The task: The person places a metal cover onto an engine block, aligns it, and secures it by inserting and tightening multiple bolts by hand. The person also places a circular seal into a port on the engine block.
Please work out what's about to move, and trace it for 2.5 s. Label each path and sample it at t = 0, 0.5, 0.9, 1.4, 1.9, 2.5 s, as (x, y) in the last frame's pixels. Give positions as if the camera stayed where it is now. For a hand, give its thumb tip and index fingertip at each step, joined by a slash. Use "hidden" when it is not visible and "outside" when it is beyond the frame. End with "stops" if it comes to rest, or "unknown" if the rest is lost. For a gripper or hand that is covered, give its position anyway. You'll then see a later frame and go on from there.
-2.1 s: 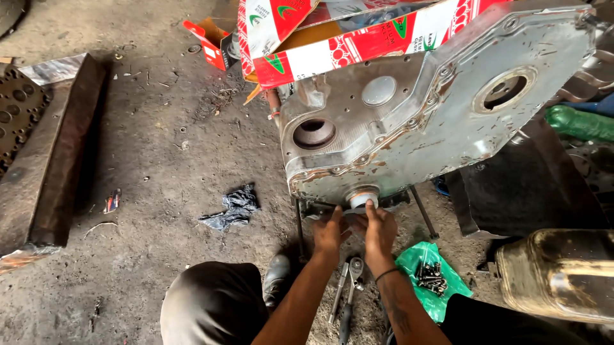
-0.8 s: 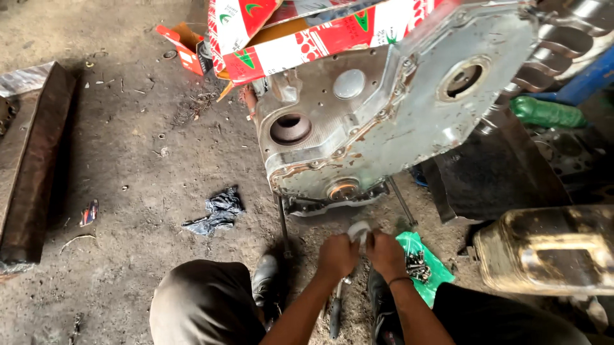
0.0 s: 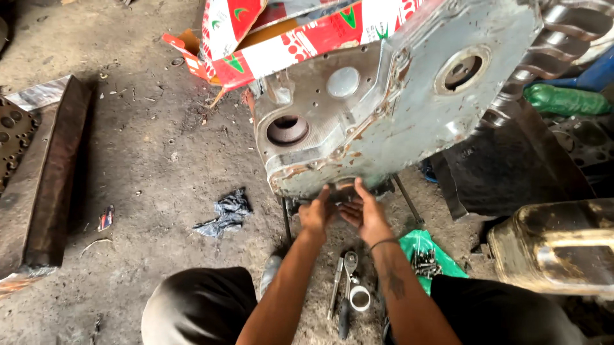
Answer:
grey metal engine cover: (417, 110) (420, 104) (414, 103) (425, 117) (411, 112) (402, 108)
left hand: (327, 189)/(331, 197) (336, 183)/(329, 191) (329, 187)/(328, 193) (340, 196)/(338, 194) (299, 189)/(303, 183) (297, 200)/(300, 188)
right hand: (359, 181)/(350, 196) (353, 178)/(351, 187) (356, 179)/(347, 188) (453, 139)/(447, 142) outside (493, 29)/outside

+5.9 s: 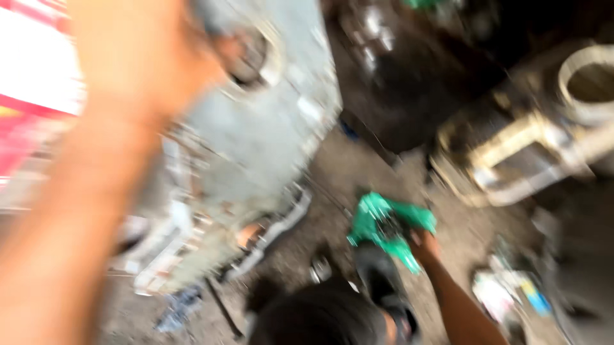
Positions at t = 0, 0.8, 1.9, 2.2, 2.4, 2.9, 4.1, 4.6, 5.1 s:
grey metal engine cover: (254, 144) (245, 162) (201, 206) (201, 210) (199, 210) (170, 236) (152, 226) (144, 224) (146, 224)
small steel bolt: hidden (336, 38) outside outside outside hidden hidden hidden hidden
left hand: (239, 59)/(176, 23) (225, 51)/outside (187, 85)/outside (161, 69)/outside (138, 69)/outside (60, 48)/outside (58, 91)/outside (44, 98)/outside (65, 94)/outside
right hand: (406, 239)/(414, 228) (339, 63)/(347, 38) outside outside outside outside outside outside outside

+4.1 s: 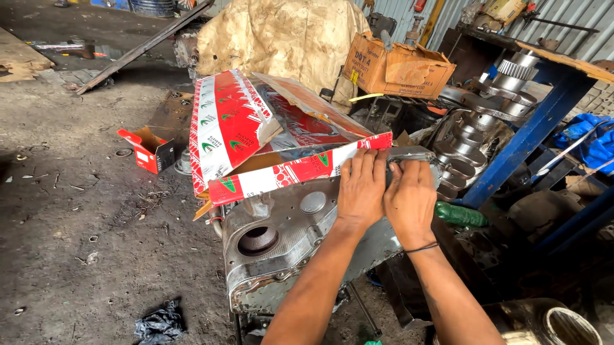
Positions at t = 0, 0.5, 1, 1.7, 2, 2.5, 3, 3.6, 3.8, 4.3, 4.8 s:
left hand: (387, 183)/(381, 147) (382, 183)/(381, 148) (390, 186)/(382, 148) (391, 185)/(385, 150) (391, 189)/(383, 153) (399, 193)/(381, 153) (399, 192)/(381, 152) (396, 197)/(382, 149) stops

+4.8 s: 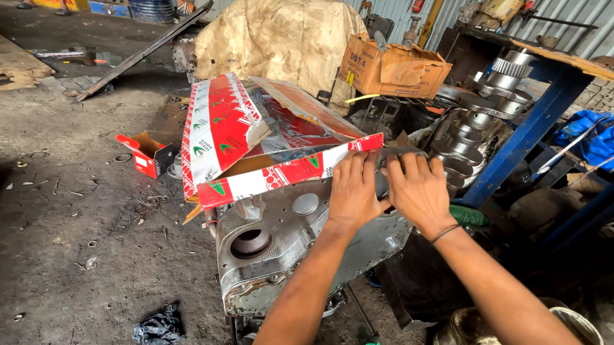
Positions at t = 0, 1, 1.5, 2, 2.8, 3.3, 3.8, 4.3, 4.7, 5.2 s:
right hand: (384, 169)/(395, 162) (385, 165)/(395, 167) (390, 172)/(394, 163) (386, 160)/(400, 169) (389, 171)/(398, 167) (389, 163)/(403, 171) (387, 161)/(402, 171) (397, 177)/(395, 160) (397, 175)/(394, 162) (388, 156)/(400, 169)

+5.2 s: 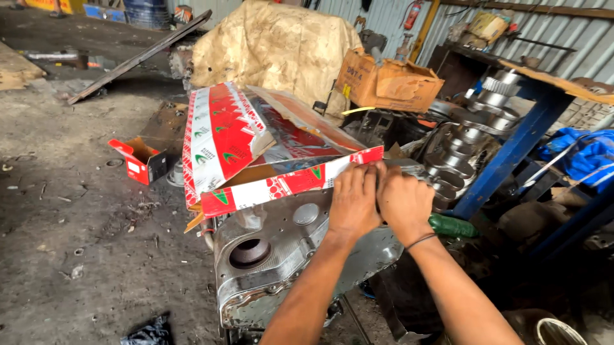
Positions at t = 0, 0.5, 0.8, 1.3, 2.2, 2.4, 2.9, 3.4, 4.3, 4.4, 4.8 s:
grey metal engine cover: (369, 251) (371, 249) (369, 245) (369, 254) (372, 250) (371, 248) (372, 253) (374, 251) (394, 253) (395, 256) (390, 260)
left hand: (385, 202)/(373, 162) (385, 209)/(371, 164) (385, 207)/(369, 162) (377, 199)/(372, 163) (381, 195)/(372, 161) (387, 206)/(371, 160) (381, 196)/(374, 160) (387, 206)/(374, 162) (410, 210)/(389, 166) (410, 212)/(391, 168) (405, 215)/(386, 172)
right hand: (383, 165)/(395, 178) (387, 185)/(389, 171) (388, 187)/(384, 171) (384, 177)/(390, 179) (383, 173)/(394, 175) (388, 181)/(393, 175) (384, 176)/(390, 177) (390, 188)/(389, 177) (416, 258)/(426, 248) (421, 255)/(431, 247) (425, 258)/(435, 250)

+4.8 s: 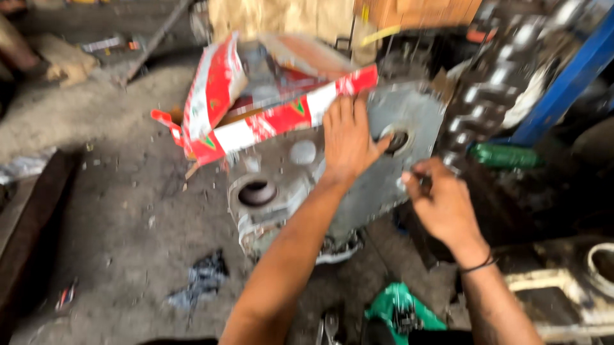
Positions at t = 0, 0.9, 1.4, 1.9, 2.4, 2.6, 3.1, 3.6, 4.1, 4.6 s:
grey metal engine cover: (372, 184) (375, 187) (370, 181) (358, 181) (348, 185) (343, 185) (341, 185) (340, 187) (342, 186) (348, 185)
left hand: (389, 138)/(361, 92) (390, 138)/(365, 84) (387, 135)/(362, 82) (260, 220)/(238, 186) (228, 220)/(201, 193) (228, 221)/(200, 192) (233, 222)/(207, 192) (237, 224)/(211, 191) (235, 222)/(210, 191) (239, 223)/(215, 195)
right hand: (404, 178)/(418, 171) (415, 151)/(429, 148) (449, 71)/(442, 100) (437, 82)/(443, 95) (440, 80)/(449, 89) (431, 99)/(441, 90) (429, 78)/(441, 88) (433, 85)/(432, 92) (433, 84)/(433, 90) (458, 100)/(467, 101)

